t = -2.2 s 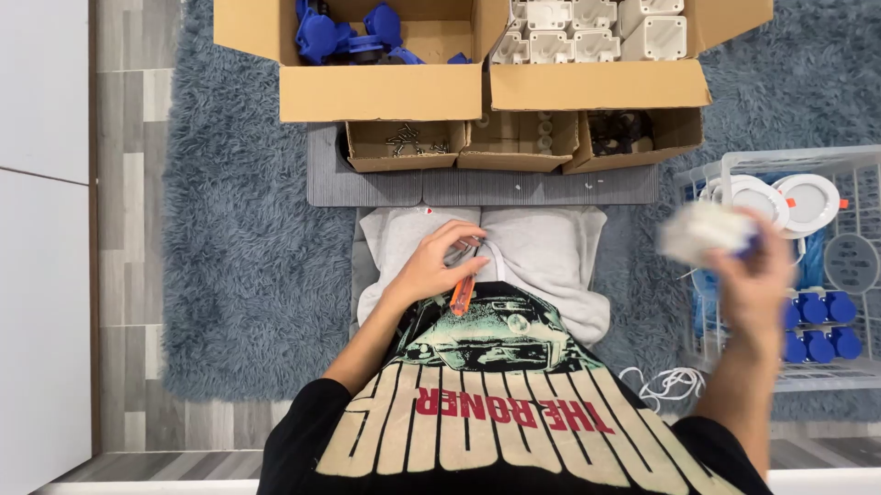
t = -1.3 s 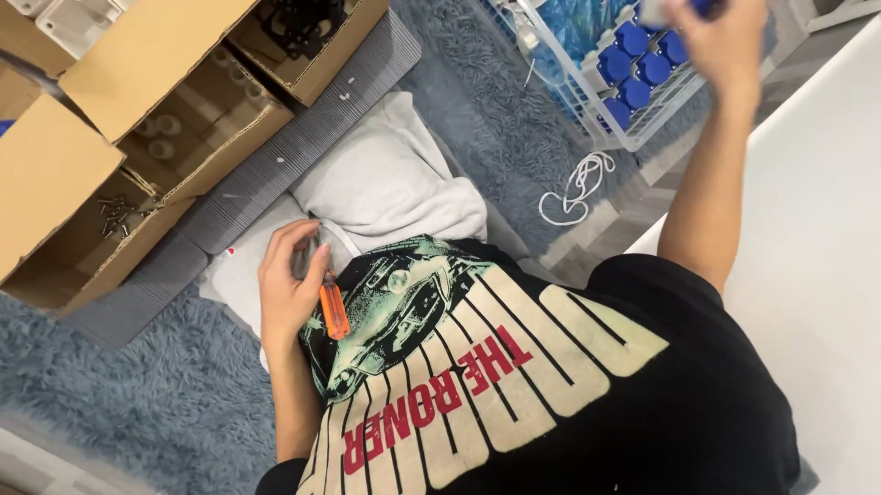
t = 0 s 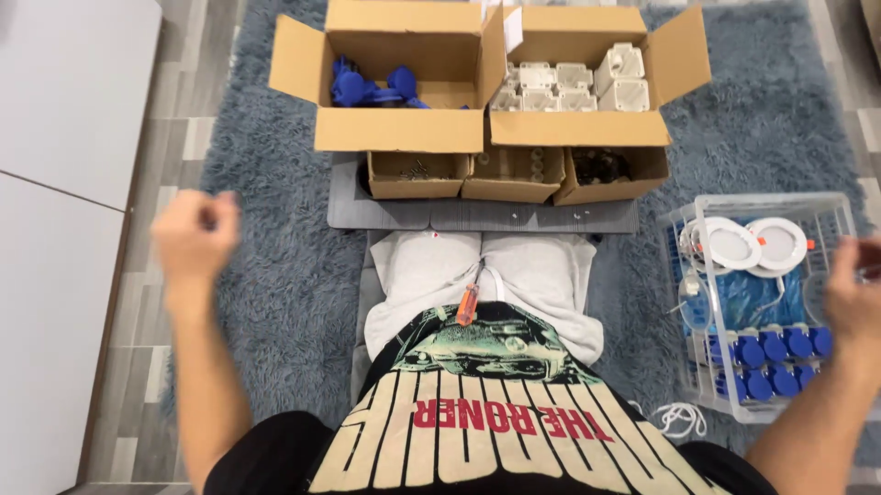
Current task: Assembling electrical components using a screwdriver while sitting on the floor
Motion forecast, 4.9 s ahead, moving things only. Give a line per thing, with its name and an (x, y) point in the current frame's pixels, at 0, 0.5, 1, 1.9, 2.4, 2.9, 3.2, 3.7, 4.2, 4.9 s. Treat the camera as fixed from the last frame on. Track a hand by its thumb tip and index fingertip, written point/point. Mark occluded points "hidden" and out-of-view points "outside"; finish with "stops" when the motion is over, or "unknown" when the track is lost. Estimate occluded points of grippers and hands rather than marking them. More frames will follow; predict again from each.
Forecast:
blue socket cap with black core: (402, 81) (402, 81) (402, 81) (414, 89) (411, 74) (388, 161) (410, 216) (451, 231) (455, 226) (455, 217)

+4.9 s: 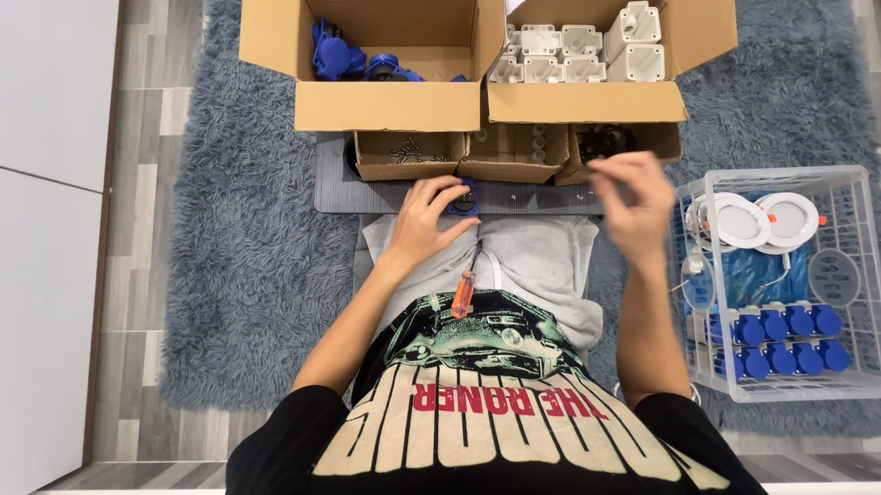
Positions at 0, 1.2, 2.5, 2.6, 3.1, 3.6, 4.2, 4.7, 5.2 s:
black rubber gasket: (588, 170) (479, 226) (468, 207) (468, 206) (468, 207) (468, 208) (466, 211) stops
left hand: (476, 217)/(470, 188) (464, 229)/(468, 229) (455, 215)/(458, 214) (454, 217)/(457, 217) (454, 221)/(457, 223) (459, 229)/(456, 225) (472, 231)/(452, 204) (469, 234)/(449, 204) (465, 231)/(446, 201)
right hand: (595, 171)/(593, 163) (488, 234)/(491, 226) (481, 215)/(480, 213) (481, 216)/(480, 214) (481, 217)/(481, 216) (482, 220)/(481, 219) (478, 224)/(478, 222) (479, 230)/(477, 228) (476, 232)/(475, 227)

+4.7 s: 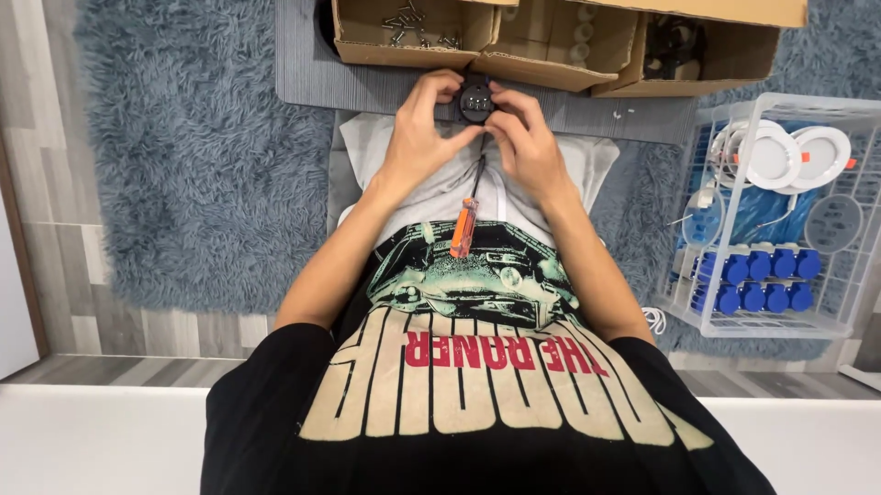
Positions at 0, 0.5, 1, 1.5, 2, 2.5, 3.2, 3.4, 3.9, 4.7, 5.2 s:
blue socket cap with black core: (475, 100) (471, 97) (467, 101) (451, 114) (448, 113) (434, 114) (488, 155) (488, 153) (489, 150) (446, 155) (445, 140)
white plastic socket housing: outside outside outside outside outside (555, 120) (512, 159) (512, 157) (513, 155) (464, 138) (466, 138)
left hand: (477, 128)/(458, 85) (473, 125)/(454, 79) (474, 128)/(462, 70) (462, 145)/(439, 89) (462, 148)/(451, 80) (458, 147)/(437, 58) (486, 181)/(508, 124) (491, 180)/(510, 120) (495, 191)/(499, 115) (469, 157)/(466, 99) (463, 142)/(455, 92)
right hand: (491, 126)/(489, 123) (486, 128)/(487, 122) outside outside outside (564, 154)/(551, 72) (475, 183)/(490, 114) (482, 179)/(493, 107) (481, 175)/(503, 108) (530, 51)/(538, 19) (510, 22)/(520, 18)

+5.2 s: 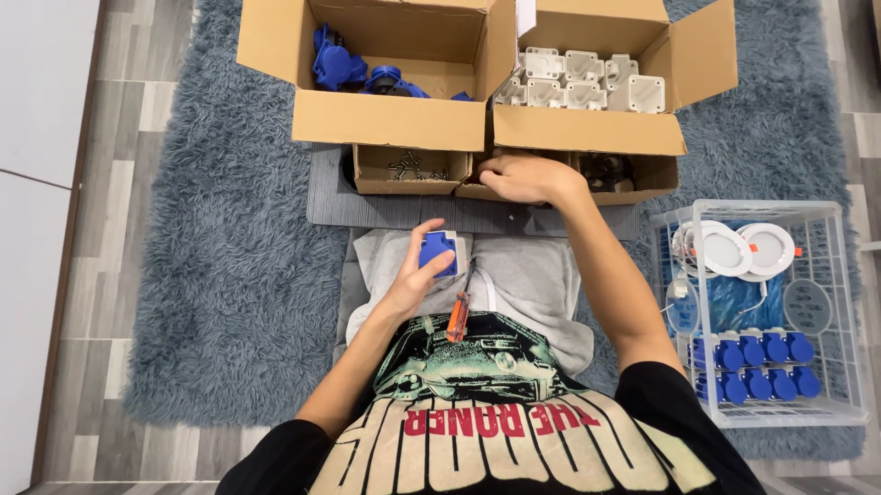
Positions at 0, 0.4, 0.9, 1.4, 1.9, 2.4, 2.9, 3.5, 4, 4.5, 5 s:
orange-handled screwdriver: (458, 315) (458, 315) (458, 315) (458, 315) (458, 315) (458, 315) (458, 315) (458, 315) (464, 302) (572, 238) (490, 162)
blue socket cap with black core: (438, 254) (445, 258) (433, 249) (418, 247) (424, 254) (434, 262) (463, 278) (434, 239) (452, 221) stops
white plastic socket housing: (453, 250) (453, 242) (450, 236) (440, 241) (444, 247) (445, 245) (460, 255) (453, 231) (442, 232) stops
small whitish round plug: hidden hidden hidden (477, 231) (462, 249) (467, 254) hidden hidden hidden hidden hidden
left hand: (452, 254)/(443, 221) (465, 277)/(430, 231) (450, 253)/(437, 223) (431, 243)/(428, 222) (439, 255)/(430, 231) (455, 270)/(442, 237) (486, 286)/(465, 243) (454, 240)/(443, 215) (462, 242)/(454, 198) (463, 237)/(445, 201) (464, 240)/(444, 203)
right hand: (476, 174)/(485, 172) (472, 172)/(486, 173) (498, 178)/(500, 171) (475, 241)/(477, 227) (464, 256)/(463, 246) (466, 262)/(467, 252) (482, 240)/(471, 256) (473, 282)/(462, 281) (476, 304)/(461, 291) (545, 254)/(634, 193) (478, 169)/(511, 149)

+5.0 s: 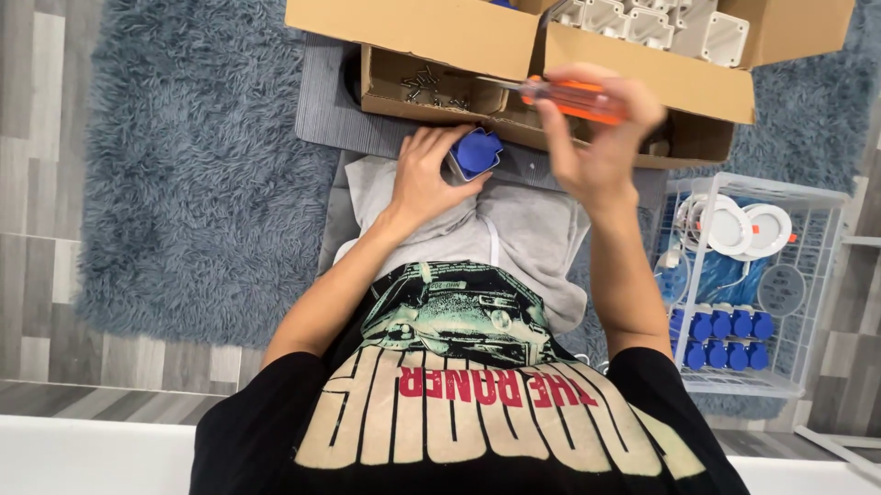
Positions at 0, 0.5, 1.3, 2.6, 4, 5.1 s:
orange-handled screwdriver: (562, 96) (569, 98) (701, 140) (711, 148) (676, 122) (635, 116)
blue socket cap with black core: (476, 153) (478, 156) (496, 159) stops
white plastic socket housing: (464, 165) (467, 168) (489, 173) (489, 173) (482, 177) (479, 172)
small metal screw: hidden (510, 87) (475, 109) (494, 164) (535, 161) (534, 165)
left hand: (484, 177)/(470, 129) (493, 189)/(466, 126) (469, 123)/(477, 96) (477, 170)/(497, 152) (492, 190)/(494, 157) (491, 187)/(491, 152)
right hand: (539, 100)/(603, 86) (539, 104)/(594, 84) (682, 137)/(775, 123) (669, 150)/(803, 95) (636, 117)/(739, 74) (570, 113)/(626, 39)

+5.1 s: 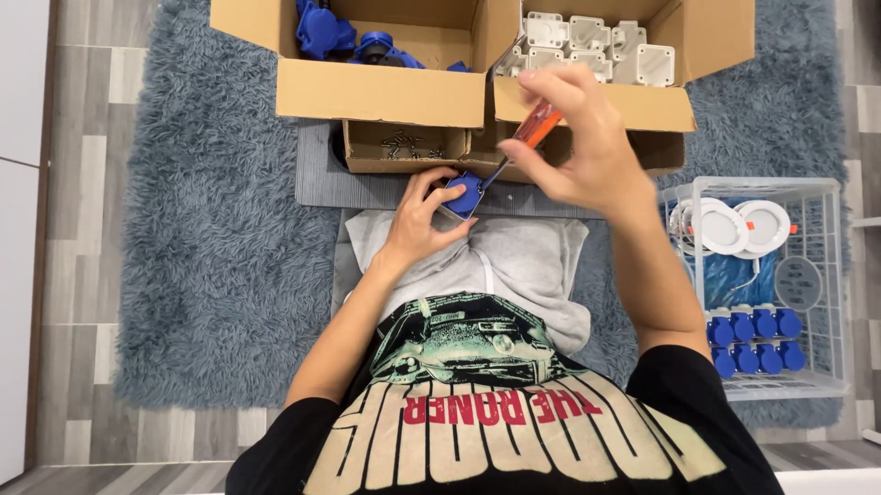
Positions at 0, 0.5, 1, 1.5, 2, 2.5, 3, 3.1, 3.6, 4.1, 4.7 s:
orange-handled screwdriver: (530, 133) (526, 138) (523, 138) (522, 148) (520, 140) (519, 140) (517, 141) (516, 135) (518, 160) (517, 142) (517, 147)
right hand: (506, 143)/(525, 78) (488, 137)/(520, 83) (505, 154)/(501, 94) (528, 169)/(505, 105) (507, 150)/(492, 101) (483, 135)/(497, 95) (512, 166)/(498, 102) (496, 147)/(502, 93) (524, 168)/(495, 125) (504, 155)/(493, 100) (477, 142)/(502, 96)

